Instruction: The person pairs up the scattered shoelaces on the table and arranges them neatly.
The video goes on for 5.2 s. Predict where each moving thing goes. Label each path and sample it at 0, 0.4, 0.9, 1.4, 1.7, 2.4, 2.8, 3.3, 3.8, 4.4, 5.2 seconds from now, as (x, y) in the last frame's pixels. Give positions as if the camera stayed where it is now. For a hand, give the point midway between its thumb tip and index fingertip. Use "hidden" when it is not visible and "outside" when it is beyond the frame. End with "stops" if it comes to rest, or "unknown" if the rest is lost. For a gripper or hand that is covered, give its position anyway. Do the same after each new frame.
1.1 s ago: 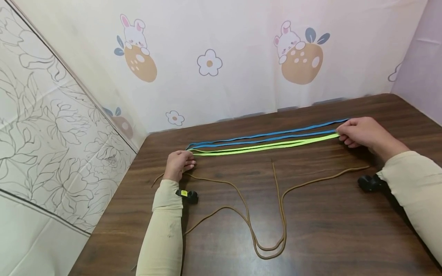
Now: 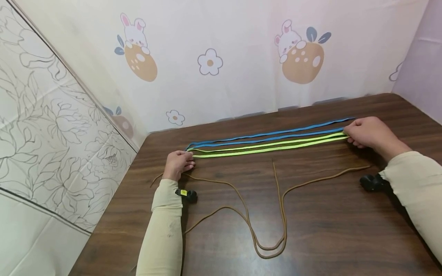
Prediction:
left hand: (198, 154) (195, 153) (188, 151) (185, 149) (190, 150) (209, 148) (221, 146) (233, 153) (238, 154) (245, 156) (263, 159)
right hand: (356, 134) (364, 134) (366, 130) (368, 126) (366, 124) (315, 135) (289, 163) (289, 183) (295, 182) (288, 168) (282, 157)

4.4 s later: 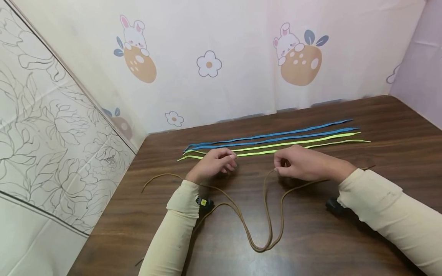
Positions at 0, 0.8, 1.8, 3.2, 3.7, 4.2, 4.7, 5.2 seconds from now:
brown shoelace: (244, 224) (247, 223) (262, 221) (243, 188) (235, 172) (230, 156) (234, 145) (247, 138)
left hand: (243, 158) (261, 161) (277, 167) (253, 159) (250, 157) (243, 156) (233, 153) (219, 150)
right hand: (286, 170) (280, 159) (288, 148) (310, 132) (321, 124) (330, 118) (341, 112) (351, 108)

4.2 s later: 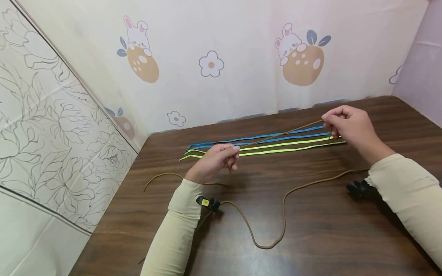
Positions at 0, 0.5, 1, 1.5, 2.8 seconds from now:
brown shoelace: (231, 156) (236, 144) (248, 138) (260, 131) (279, 133)
left hand: (245, 156) (235, 153) (221, 149) (202, 144) (192, 150)
right hand: (333, 118) (343, 112) (353, 108) (355, 108) (385, 107)

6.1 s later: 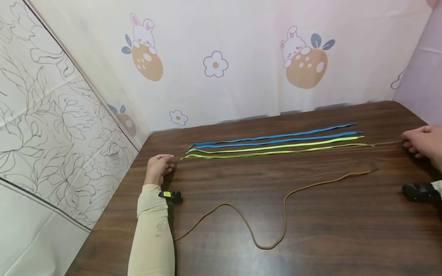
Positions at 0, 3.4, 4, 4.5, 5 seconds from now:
left hand: (178, 156) (170, 151) (201, 143) (228, 156) (239, 179)

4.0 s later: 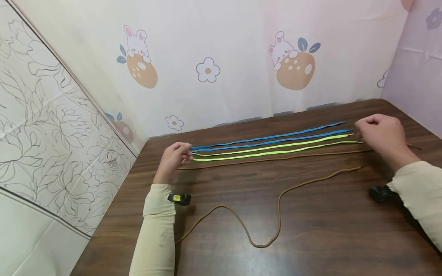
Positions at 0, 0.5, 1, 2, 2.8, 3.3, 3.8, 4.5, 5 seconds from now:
brown shoelace: (260, 246) (260, 246) (260, 246) (260, 246) (259, 239) (264, 228) (264, 212) (258, 174) (259, 162)
left hand: (196, 147) (223, 158) (234, 180) (233, 206) (232, 204) (229, 201) (229, 186) (224, 172) (219, 169)
right hand: (368, 126) (331, 136) (310, 151) (307, 181) (312, 181) (311, 170) (314, 157) (325, 136) (331, 134)

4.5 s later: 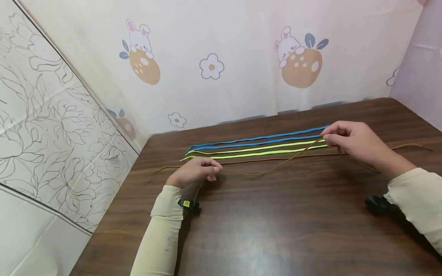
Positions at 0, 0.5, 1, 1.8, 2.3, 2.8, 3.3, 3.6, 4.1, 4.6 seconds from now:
brown shoelace: (261, 174) (263, 161) (266, 156) (266, 151) (264, 153) (265, 160) (264, 163) (264, 165) stops
left hand: (227, 171) (222, 168) (218, 169) (205, 165) (197, 166) (194, 169) (193, 172) (191, 174) stops
right hand: (332, 136) (338, 134) (345, 129) (347, 135) (344, 140) (345, 147) (345, 152) (345, 153) (351, 156) (361, 153)

